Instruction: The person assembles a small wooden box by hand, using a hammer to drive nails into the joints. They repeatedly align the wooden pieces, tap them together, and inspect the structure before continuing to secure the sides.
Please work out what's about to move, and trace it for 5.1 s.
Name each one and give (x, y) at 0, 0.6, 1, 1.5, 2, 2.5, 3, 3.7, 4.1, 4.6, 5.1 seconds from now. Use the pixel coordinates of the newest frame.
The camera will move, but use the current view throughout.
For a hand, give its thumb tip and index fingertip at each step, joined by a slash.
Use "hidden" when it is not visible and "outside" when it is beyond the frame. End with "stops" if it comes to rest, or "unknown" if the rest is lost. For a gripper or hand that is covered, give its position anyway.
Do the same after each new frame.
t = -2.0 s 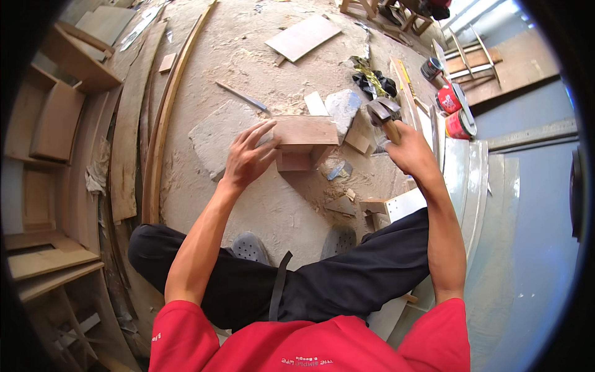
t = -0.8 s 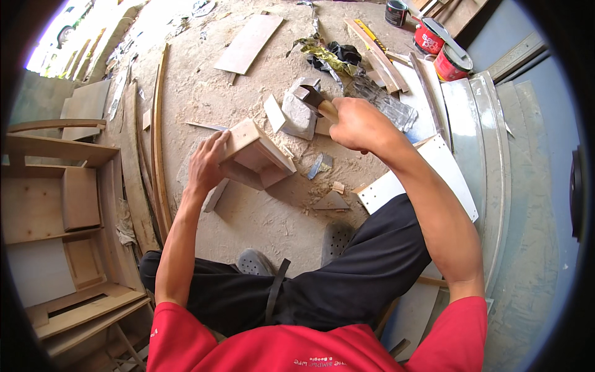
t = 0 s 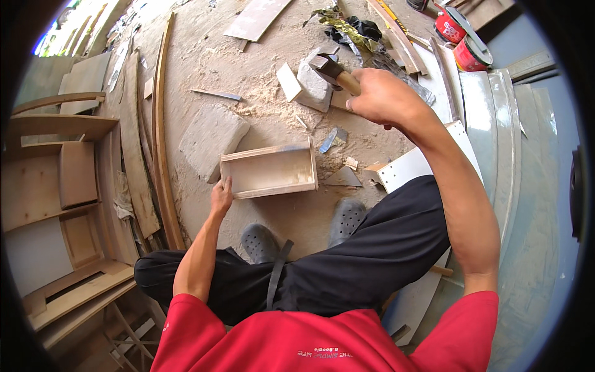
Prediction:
small wooden box: (270, 170) (273, 164) (279, 163) (275, 162) (264, 160) (208, 129) (209, 133) stops
claw hammer: (339, 75) (294, 93) (307, 96) (307, 94) (290, 95) (276, 106) (273, 111) (271, 126) (281, 126) (319, 167) (335, 167)
left hand: (231, 176)/(233, 181) (250, 167)/(232, 151) (280, 171)/(262, 147) (284, 184)/(260, 147) (264, 192)/(244, 151) (220, 151)/(189, 126) (218, 156)/(188, 132) (231, 143)/(224, 134) (227, 149)/(223, 138) (226, 141)/(218, 132) (221, 155)/(211, 152)
right hand: (356, 104)/(357, 92) (345, 109)/(352, 100) (358, 116)/(361, 102) (358, 116)/(363, 106) (344, 114)/(353, 102) (338, 119)/(346, 105) (339, 116)/(344, 106) (337, 126)/(343, 110) (343, 131)/(349, 112) (364, 156)/(361, 151) (346, 159)/(349, 155)

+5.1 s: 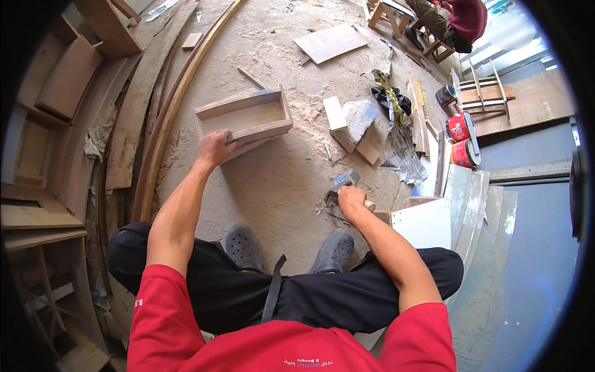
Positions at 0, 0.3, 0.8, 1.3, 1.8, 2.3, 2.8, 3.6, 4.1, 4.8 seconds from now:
small wooden box: (244, 118) (243, 118) (243, 122) (232, 131) (235, 144) (259, 168) (273, 180) (286, 172) (283, 169) (286, 166)
short plywood strip: (335, 114) (335, 114) (335, 114) (334, 113) (339, 114) (331, 114) (337, 115) (333, 153) (334, 152) (343, 159)
left hand: (240, 143)/(229, 136) (244, 143)/(229, 138) (244, 143)/(223, 141) (227, 160)/(215, 151) (229, 173)/(230, 171) (256, 185)/(246, 173) (270, 176)/(257, 174) (285, 168)/(269, 168) (285, 159)/(267, 160) (300, 158)/(286, 154)
right hand: (345, 196)/(346, 194) (351, 199)/(352, 196) (341, 169)/(346, 165) (330, 134)/(344, 132) (332, 133)/(342, 131) (332, 127)/(338, 129) (337, 138)/(339, 132) (338, 169)/(337, 166) (343, 163)/(345, 159) (391, 173)/(388, 168)

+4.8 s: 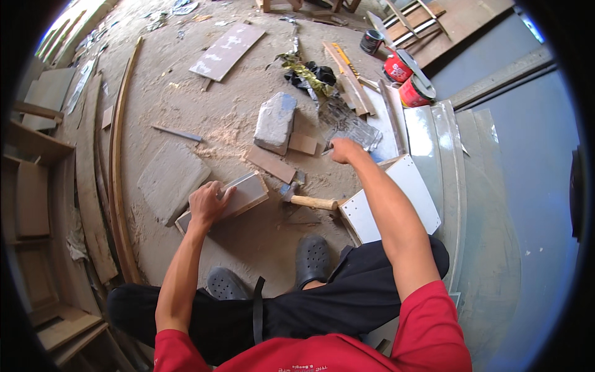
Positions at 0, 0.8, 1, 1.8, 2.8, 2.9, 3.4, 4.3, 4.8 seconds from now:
small wooden box: (226, 201) (238, 217) (247, 232) stops
clear plastic sheet: (351, 128) (355, 128) (352, 125) (348, 130) (341, 135) stops
left hand: (234, 188)/(221, 190) (249, 184)/(239, 182) (251, 195)/(241, 192) (276, 157)/(265, 133) (280, 142)/(270, 128) stops
right hand: (338, 154)/(334, 150) (357, 148)/(353, 145) (356, 146)/(350, 143) (372, 134)/(369, 130) (359, 120)/(369, 111) (357, 120)/(369, 109) (339, 126)/(354, 110) (315, 118)/(309, 112) (327, 110)/(329, 105)

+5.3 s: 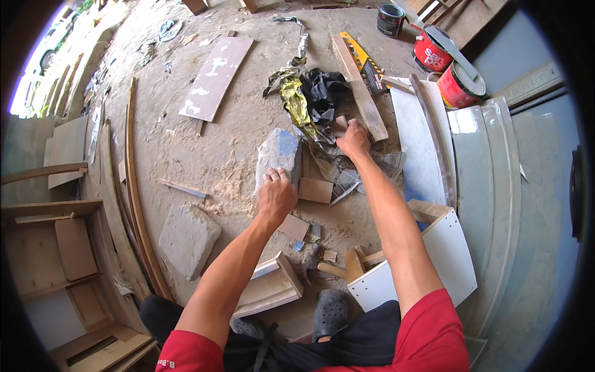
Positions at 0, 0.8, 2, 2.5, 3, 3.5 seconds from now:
small wooden box: (267, 286) (267, 286) (260, 268) (262, 267) (262, 266) (258, 273)
small wooden block: (341, 125) (292, 200) (244, 286) (240, 285) (247, 281) (312, 242)
left hand: (290, 186)/(276, 168) (256, 210)/(255, 209) (253, 295)/(251, 287) (270, 271)/(245, 268) (275, 273)/(251, 265) (274, 297)/(263, 278)
right hand: (341, 137)/(349, 125) (304, 133)/(310, 144) (291, 241)/(284, 223) (290, 238)/(280, 223) (295, 233)/(288, 220) (349, 207)/(346, 200)

